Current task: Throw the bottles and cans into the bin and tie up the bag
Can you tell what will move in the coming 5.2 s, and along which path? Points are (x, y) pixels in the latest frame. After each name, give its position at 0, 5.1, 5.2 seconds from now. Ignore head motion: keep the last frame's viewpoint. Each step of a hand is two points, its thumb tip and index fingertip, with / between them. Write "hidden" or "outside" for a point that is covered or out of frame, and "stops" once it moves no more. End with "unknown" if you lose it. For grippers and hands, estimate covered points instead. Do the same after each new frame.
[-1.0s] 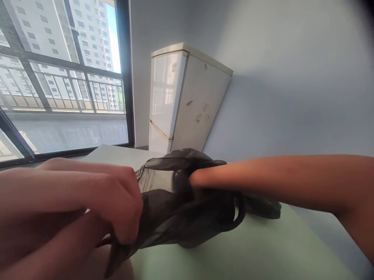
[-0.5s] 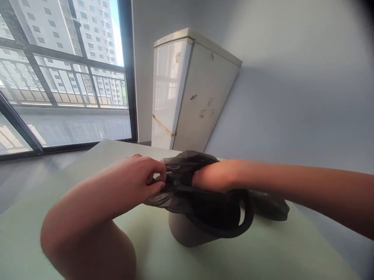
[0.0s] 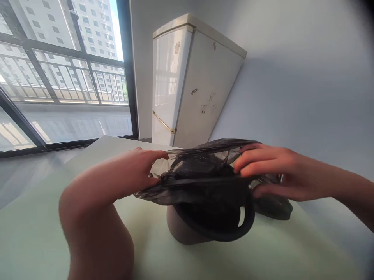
left hand: (156, 178)/(170, 166) (168, 184)/(170, 188) (171, 189)/(172, 192)

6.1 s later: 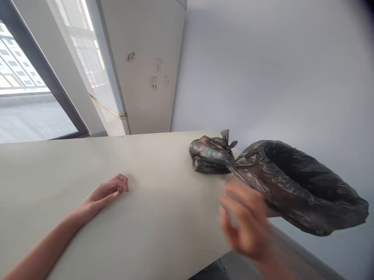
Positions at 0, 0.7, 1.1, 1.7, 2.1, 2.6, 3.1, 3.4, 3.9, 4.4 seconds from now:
small mauve waste bin: (275, 194) (275, 194) (275, 194) (275, 194) (235, 176) (208, 145) stops
black bin liner: (298, 183) (298, 183) (298, 183) (298, 183) (257, 157) (219, 127) stops
translucent black plastic bag: (211, 155) (175, 167) (145, 182) (149, 181) (148, 180) (147, 182) (141, 188) (144, 190) (151, 176) (147, 176)
left hand: (118, 191)/(123, 195) (122, 198)/(131, 193) (122, 194)/(123, 174) (131, 200)/(136, 194) (127, 196)/(131, 194) (123, 192)/(122, 199) (135, 199)/(142, 186) (140, 203)/(147, 202) (96, 184)/(96, 185) (106, 179)/(102, 176)
right hand: (216, 195)/(214, 185) (175, 170)/(180, 156) (164, 203)/(158, 191) (253, 222)/(268, 220) (232, 191)/(247, 180) (208, 163)/(218, 157) (162, 189)/(155, 190) (162, 193)/(162, 192) (188, 165)/(189, 167) (180, 177)/(175, 171)

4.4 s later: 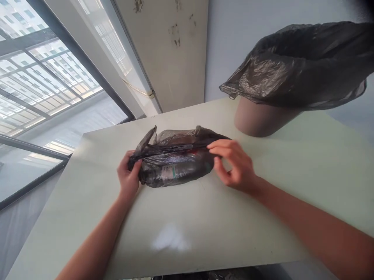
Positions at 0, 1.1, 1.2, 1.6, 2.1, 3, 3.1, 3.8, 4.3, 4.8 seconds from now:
translucent black plastic bag: (176, 158) (169, 163) (167, 164) (171, 163) (169, 169) (180, 174) (180, 175) (163, 187) (157, 183) (165, 185)
clear bottle with teal cap: hidden hidden hidden (147, 175) (147, 175) (147, 175) (147, 175) (129, 164) (114, 170) (68, 169)
clear bottle with teal cap: (171, 171) (168, 179) (166, 183) (171, 187) stops
left hand: (141, 159)/(138, 156) (120, 170)/(132, 170) (133, 172)/(138, 174) (151, 176)/(153, 163) (145, 180)/(148, 153) (148, 175)/(162, 163) (150, 175)/(162, 164) (116, 173)/(116, 159) (78, 176)/(74, 168) outside/(12, 162)
right hand: (217, 159)/(211, 153) (206, 157)/(201, 159) (211, 156)/(205, 161) (202, 161)/(192, 154) (216, 195)/(217, 199) (221, 174)/(199, 161) (220, 177)/(198, 168) (212, 221)/(201, 234) (213, 213)/(212, 224) (221, 205)/(224, 211)

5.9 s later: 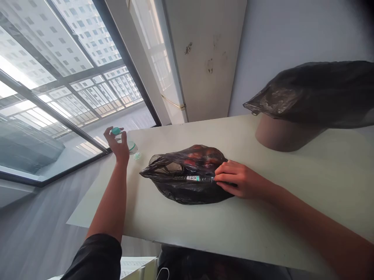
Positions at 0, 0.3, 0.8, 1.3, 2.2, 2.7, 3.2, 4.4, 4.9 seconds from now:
translucent black plastic bag: (188, 176) (188, 176) (187, 175) (192, 181) (196, 177) (203, 183) (212, 181) (219, 180) (217, 184)
clear bottle with teal cap: (193, 179) (193, 179) (193, 179) (193, 179) (199, 192) (183, 180) hidden (107, 176) (107, 176)
left hand: (127, 133)/(115, 128) (139, 147)/(127, 145) (141, 149)/(129, 146) (159, 168)/(164, 164) (192, 206)/(194, 183) (178, 199)/(177, 172) unknown
right hand: (221, 182)/(217, 184) (222, 183)/(219, 186) (217, 191)/(215, 181) (217, 194)/(213, 182) (232, 196)/(225, 187) (232, 192)/(233, 185) (240, 183)/(246, 176) (237, 171)/(228, 148) (231, 176)/(241, 171)

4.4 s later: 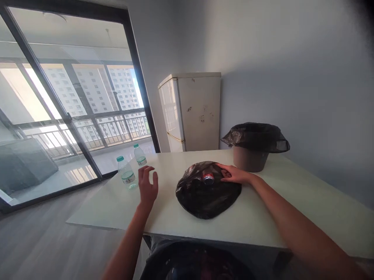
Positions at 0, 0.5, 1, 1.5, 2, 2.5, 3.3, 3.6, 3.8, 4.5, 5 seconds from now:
translucent black plastic bag: (207, 191) (206, 189) (209, 195) (210, 197) (207, 200) stops
orange soda can: hidden hidden (212, 174) (213, 169) (207, 160) (185, 162) (162, 163) (163, 163) stops
orange soda can: (208, 176) (208, 176) (208, 176) (208, 176) (208, 176) (208, 176) (197, 185) (198, 183) (200, 177) (200, 171) (193, 169)
left hand: (153, 172)/(153, 170) (196, 174)/(194, 164) (193, 174)/(196, 174) (192, 173)/(192, 174) (195, 175)/(192, 163) (185, 166)/(178, 158) (166, 164)/(159, 159) (166, 165)/(160, 158) (168, 165)/(160, 158) (176, 161)/(178, 158) (191, 176)/(192, 161)
right hand: (219, 180)/(213, 165) (213, 178)/(221, 177) (209, 184)/(206, 170) (216, 168)/(215, 162) (214, 162)/(214, 158) (207, 173)/(203, 169) (209, 188)/(196, 181) (207, 188)/(197, 178) (207, 183)/(203, 170) (208, 174)/(205, 163) (203, 181)/(199, 169)

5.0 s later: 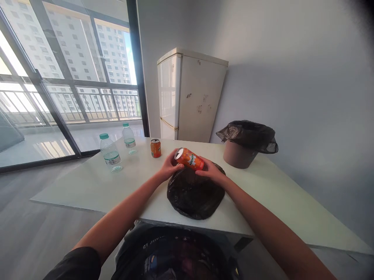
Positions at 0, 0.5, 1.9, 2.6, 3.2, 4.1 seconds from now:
translucent black plastic bag: (196, 191) (196, 187) (200, 194) (199, 195) (190, 178) (192, 202)
orange soda can: (189, 159) (154, 166) (159, 166) stops
left hand: (184, 166)/(186, 151) (157, 165)/(151, 160) (178, 187)/(177, 178) (165, 177)/(169, 168) (148, 181)/(151, 173) (148, 184)/(152, 180)
right hand: (195, 173)/(191, 160) (200, 161)/(201, 160) (219, 171)/(210, 174) (203, 167)/(201, 165) (219, 155)/(220, 156) (211, 157)/(207, 159)

